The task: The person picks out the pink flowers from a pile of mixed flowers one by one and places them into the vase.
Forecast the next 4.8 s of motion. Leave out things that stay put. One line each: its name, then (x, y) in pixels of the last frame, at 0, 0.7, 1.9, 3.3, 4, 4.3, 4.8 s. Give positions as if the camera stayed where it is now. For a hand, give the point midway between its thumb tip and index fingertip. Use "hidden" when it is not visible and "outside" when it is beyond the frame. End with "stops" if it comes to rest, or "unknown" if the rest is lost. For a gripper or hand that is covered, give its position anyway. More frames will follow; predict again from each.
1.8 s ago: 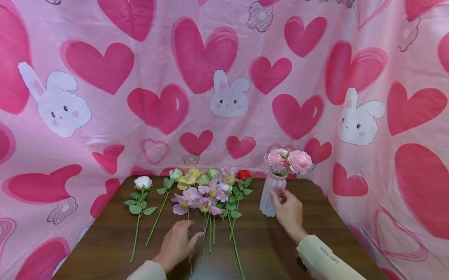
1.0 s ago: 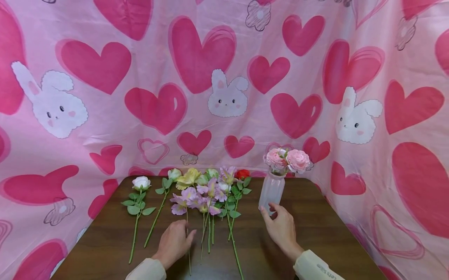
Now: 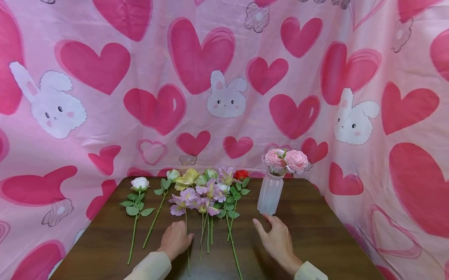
pink iris flower: (182, 202) (183, 202) (182, 199) (197, 182) (211, 186) (216, 184) (226, 183)
left hand: (188, 240) (184, 242) (172, 242) (183, 225) (195, 227) (200, 228) (206, 229)
right hand: (258, 220) (258, 221) (256, 225) (255, 226) (254, 227) stops

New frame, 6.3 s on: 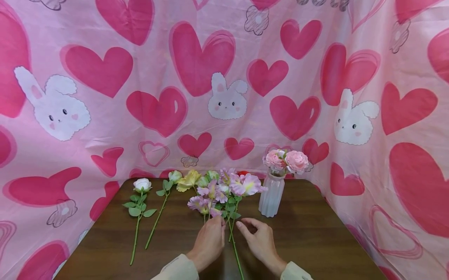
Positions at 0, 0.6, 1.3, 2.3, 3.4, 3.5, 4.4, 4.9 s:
pink iris flower: (246, 187) (252, 190) (255, 192) (282, 174) (313, 153) (314, 152) (289, 164) (288, 164)
left hand: (224, 232) (227, 232) (229, 232) (209, 230) (202, 232) stops
right hand: (238, 224) (235, 220) (239, 217) (268, 199) (296, 156) (297, 152) (279, 167) (284, 176)

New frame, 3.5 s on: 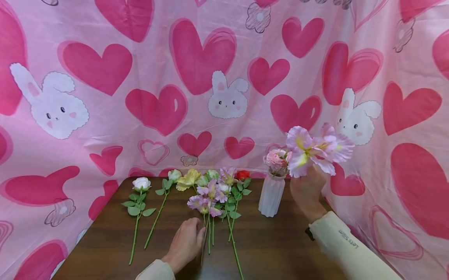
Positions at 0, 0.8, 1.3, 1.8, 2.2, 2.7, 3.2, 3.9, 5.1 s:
pink iris flower: (316, 152) (290, 164) stops
right hand: (299, 152) (280, 167) (284, 176) (284, 178) (280, 188) (271, 200) (259, 217) (253, 229) (253, 232)

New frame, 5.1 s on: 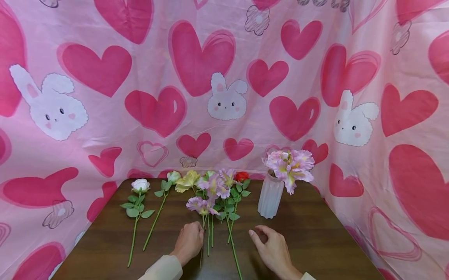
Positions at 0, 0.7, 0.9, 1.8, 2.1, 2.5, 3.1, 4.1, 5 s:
pink iris flower: (213, 187) (219, 184) (222, 184) (234, 188) (239, 191) (246, 193) (254, 197) (259, 201) (266, 185)
left hand: (202, 236) (204, 236) (205, 238) (215, 244) (219, 246) (223, 249) (228, 252) (229, 253) (220, 246)
right hand: (252, 233) (252, 233) (253, 233) (250, 233) (249, 233) (247, 231) (244, 225) (246, 219) (259, 201)

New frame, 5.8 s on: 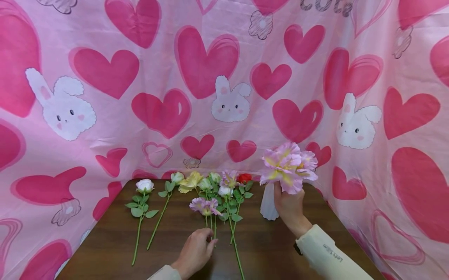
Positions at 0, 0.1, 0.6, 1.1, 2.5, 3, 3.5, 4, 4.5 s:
pink iris flower: (288, 167) (289, 166) (292, 164) (283, 169) (276, 165) stops
left hand: (216, 244) (216, 245) (215, 244) (215, 245) (213, 247) (212, 247) (207, 246) (205, 241) (204, 241)
right hand: (279, 174) (281, 173) (286, 168) (283, 177) (281, 186) (271, 202) (264, 214) (260, 223) (257, 233)

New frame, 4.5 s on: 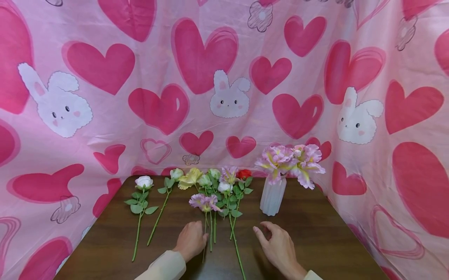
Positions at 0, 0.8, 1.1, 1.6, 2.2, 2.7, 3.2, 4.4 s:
pink iris flower: (205, 203) (206, 203) (206, 202) (208, 196) (219, 194) (229, 194) (238, 195) (254, 201)
left hand: (204, 237) (198, 244) (195, 243) (196, 239) (206, 237) (213, 238) (221, 239) (233, 242)

